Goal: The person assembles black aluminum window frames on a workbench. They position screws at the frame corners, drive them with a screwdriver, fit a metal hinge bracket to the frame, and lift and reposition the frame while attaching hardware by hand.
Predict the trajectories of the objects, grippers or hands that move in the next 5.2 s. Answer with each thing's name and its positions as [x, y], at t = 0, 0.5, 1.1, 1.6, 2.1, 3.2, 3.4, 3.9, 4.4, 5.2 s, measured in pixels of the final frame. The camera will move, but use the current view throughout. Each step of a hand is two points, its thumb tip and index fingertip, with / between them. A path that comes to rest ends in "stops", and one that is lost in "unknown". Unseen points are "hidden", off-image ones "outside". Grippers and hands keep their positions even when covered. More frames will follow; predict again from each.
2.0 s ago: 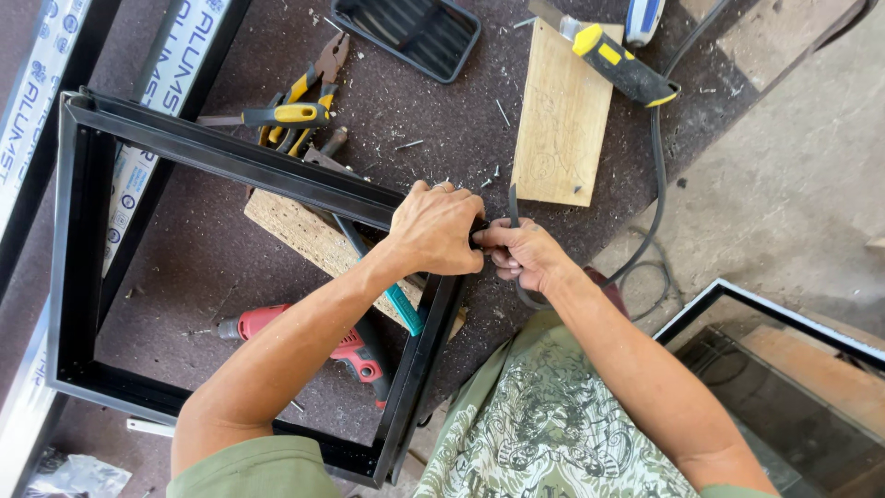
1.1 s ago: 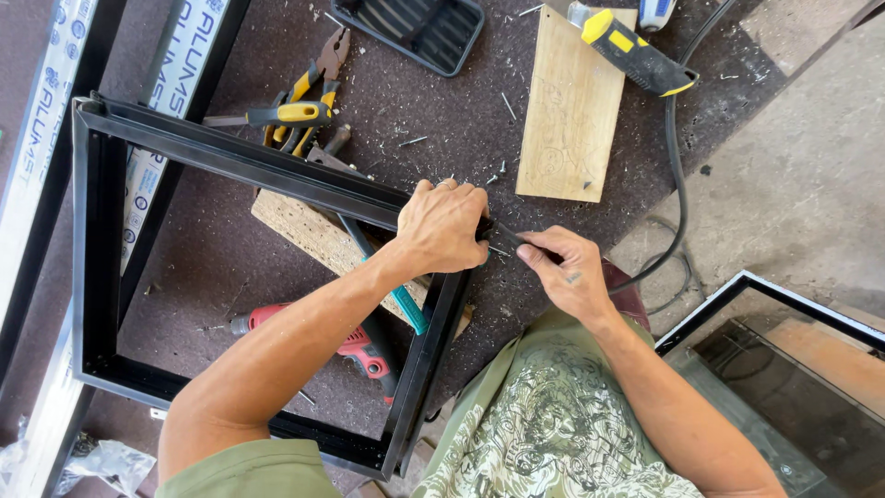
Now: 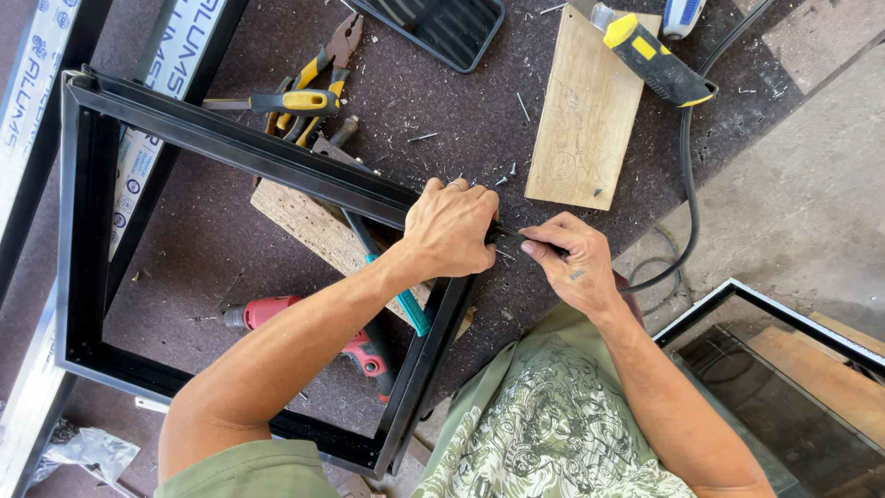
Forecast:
black aluminum window frame: [265, 277] [264, 276] [263, 276] [263, 275] [265, 278] [271, 278] [271, 278] [270, 278] [277, 278] [283, 287]
long black rubber seal strip: [690, 191] [691, 189] [691, 190] [691, 190] [694, 191] [690, 187] [689, 187] [680, 180] [675, 165] [662, 147]
right hand: [524, 244]/[523, 230] [526, 244]/[526, 230] [525, 241]/[522, 229] [508, 232]/[525, 215] [554, 252]/[554, 243] [549, 248]/[551, 250] [537, 240]/[539, 241] [536, 254]/[541, 248] [536, 252]/[544, 234] [537, 229]/[542, 224]

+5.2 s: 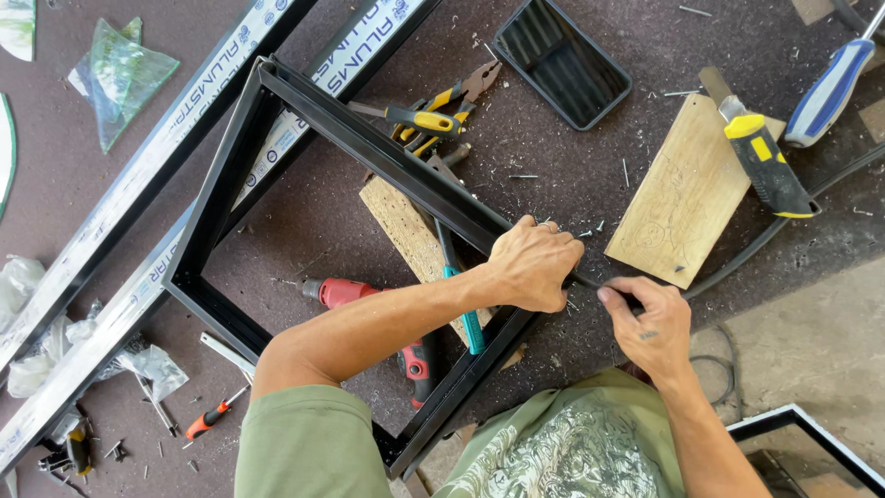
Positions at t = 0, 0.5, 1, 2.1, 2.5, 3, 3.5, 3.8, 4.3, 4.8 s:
long black rubber seal strip: [758, 245] [744, 252] [722, 258] [716, 257] [715, 255] [709, 255] [713, 248] stops
right hand: [604, 290]/[610, 287] [601, 303]/[610, 296] [569, 295]/[583, 280] [570, 293]/[576, 288] [592, 298]/[600, 295] [573, 285]/[581, 282] [577, 283]/[582, 276] [593, 294]/[602, 291] [590, 299]/[598, 294] [593, 296]/[604, 288]

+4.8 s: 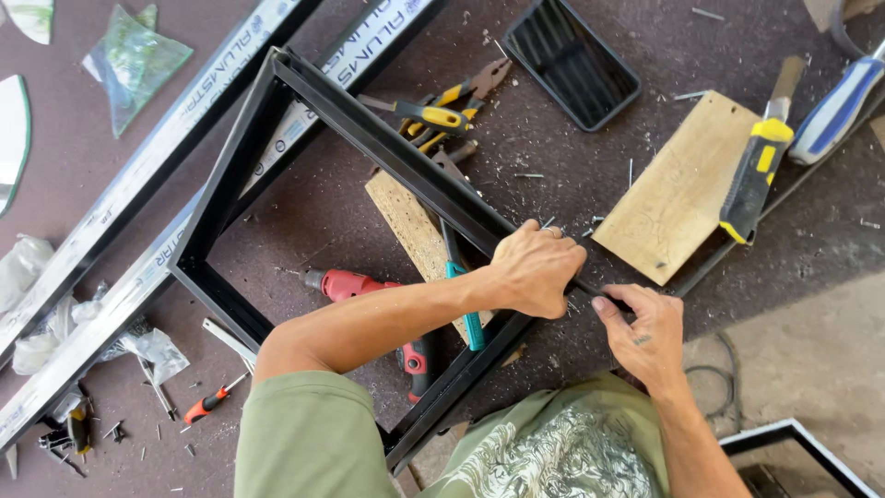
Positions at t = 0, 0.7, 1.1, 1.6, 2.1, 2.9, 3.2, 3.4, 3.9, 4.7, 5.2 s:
black aluminum window frame: [359, 266] [360, 265] [361, 260] [356, 259] [360, 259] [362, 264] [355, 255] [354, 251] [388, 301] stops
long black rubber seal strip: [719, 255] [714, 249] [710, 255] [703, 254] [710, 256] [713, 248] [707, 250] [711, 248] [710, 247] [760, 203] [766, 200]
yellow and black utility knife: [761, 160] [761, 160] [761, 160] [761, 160] [761, 160] [761, 160] [761, 160] [761, 160] [764, 153] [663, 278] [654, 276]
left hand: [551, 298]/[560, 274] [552, 299]/[559, 273] [552, 303]/[559, 279] [548, 304]/[557, 278] [549, 301]/[557, 278] [553, 297]/[558, 276] [551, 301]/[558, 277] [563, 302]/[575, 263] [607, 352]/[600, 324] [564, 289]/[575, 287] [561, 294]/[574, 291]
right hand: [594, 298]/[606, 290] [588, 290]/[594, 283] [581, 298]/[584, 289] [570, 297]/[576, 289] [579, 299]/[587, 295] [576, 287]/[579, 280] [569, 293]/[573, 281] [585, 306]/[597, 276] [727, 175]/[800, 134] [670, 296]/[645, 259] [656, 300]/[630, 263]

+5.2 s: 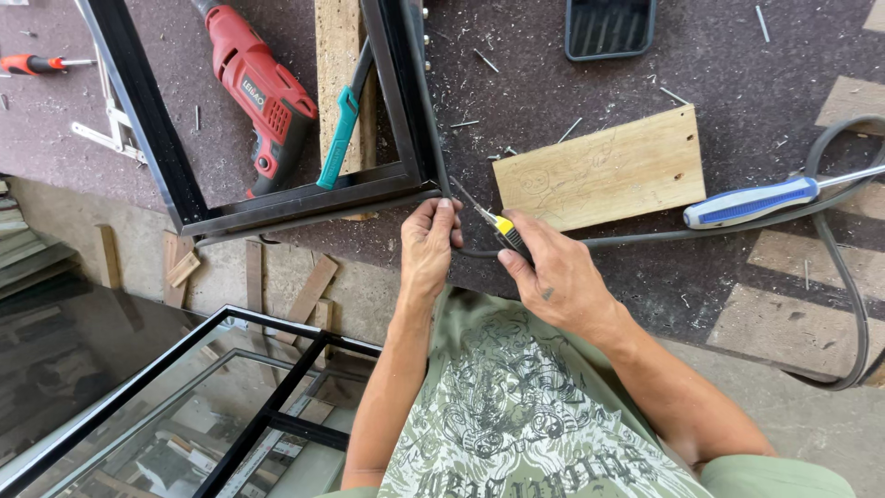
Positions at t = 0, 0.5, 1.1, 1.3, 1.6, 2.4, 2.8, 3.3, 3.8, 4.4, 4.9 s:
long black rubber seal strip: [650, 238] [650, 237] [652, 237] [648, 238] [648, 238] [664, 234] [675, 228] [681, 222] [731, 221] stops
yellow and black utility knife: [505, 228] [495, 225] [488, 225] [486, 224] [488, 225] [497, 221] [498, 213] [512, 218] [616, 204] [641, 187] [641, 187]
left hand: [449, 201]/[462, 207] [441, 200]/[455, 212] [451, 198]/[465, 209] [449, 197]/[463, 206] [449, 197]/[464, 206] [456, 191]/[473, 207] [466, 184]/[483, 194] [472, 177]/[488, 197] [482, 217]/[478, 211] [454, 166]/[475, 180] [449, 169]/[472, 178]
right hand: [503, 252]/[511, 211] [494, 247]/[499, 210] [495, 250]/[497, 209] [495, 250]/[496, 208] [496, 250]/[498, 209] [504, 244]/[501, 204] [510, 234]/[507, 198] [517, 232]/[513, 201] [606, 224]/[625, 181] [462, 143]/[488, 152] [464, 149]/[491, 160]

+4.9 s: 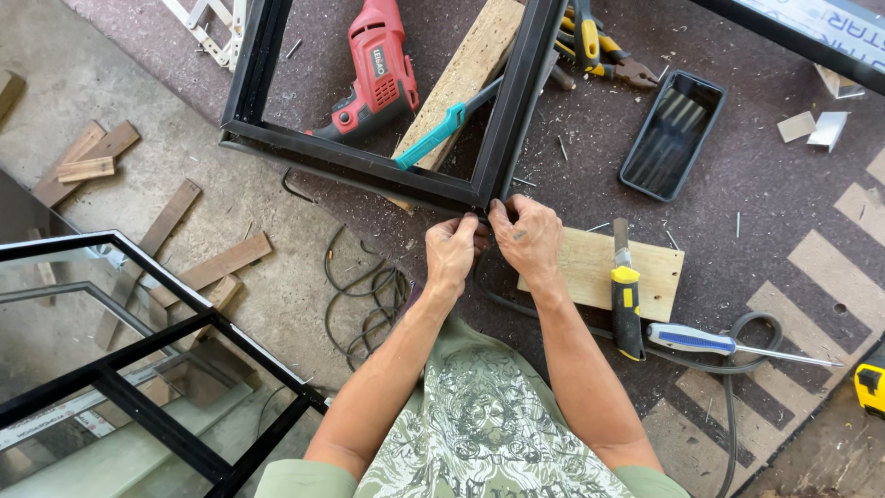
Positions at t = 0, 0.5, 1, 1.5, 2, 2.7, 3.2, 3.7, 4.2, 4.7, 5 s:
black aluminum window frame: [398, 62] [399, 37] [380, 6] outside outside outside outside outside outside outside outside
metal folding hinge bracket: [210, 25] [210, 25] [210, 25] [210, 25] [210, 25] [210, 25] outside outside outside [261, 48] [183, 59]
left hand: [473, 212]/[486, 229] [413, 204]/[387, 140] [412, 214]/[393, 171] [415, 190]/[398, 129] [347, 106]/[304, 36] [290, 101]/[233, 51] [257, 158]/[240, 130] [236, 129]/[224, 86] [150, 20]/outside outside [226, 35]/outside
right hand: [496, 203]/[510, 223] [508, 202]/[523, 218] [515, 184]/[537, 170] [452, 84]/[508, 5] outside outside [278, 44]/[263, 47] outside outside [352, 11]/outside [264, 53]/outside

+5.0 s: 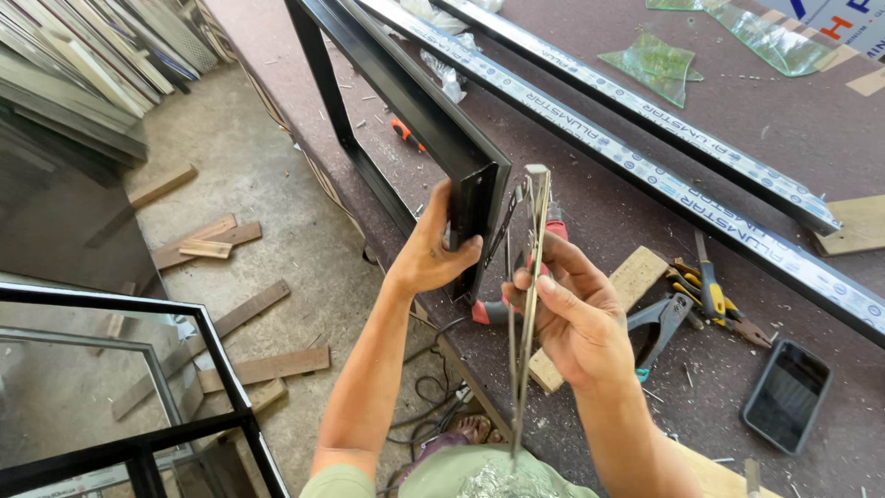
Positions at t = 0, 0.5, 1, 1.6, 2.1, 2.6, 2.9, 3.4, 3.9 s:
black aluminum window frame: [401, 131] [402, 119] [400, 120] [427, 158] [464, 205] [457, 231] [456, 225] [445, 193] [448, 228]
metal folding hinge bracket: [526, 284] [436, 258] [426, 251] [426, 223] [441, 207] [435, 225] [392, 249] [390, 232] [361, 269]
left hand: [477, 240]/[460, 177] [418, 219]/[466, 166] [463, 214]/[471, 175] [450, 206]/[445, 195] [450, 202]/[442, 192] unknown
right hand: [546, 279]/[538, 235] [446, 309]/[473, 212] [472, 269]/[478, 227] [459, 233]/[452, 220] [453, 232]/[442, 227] [453, 239]/[440, 219] [459, 236]/[450, 225] [444, 223]/[438, 209] [439, 239]/[438, 216]

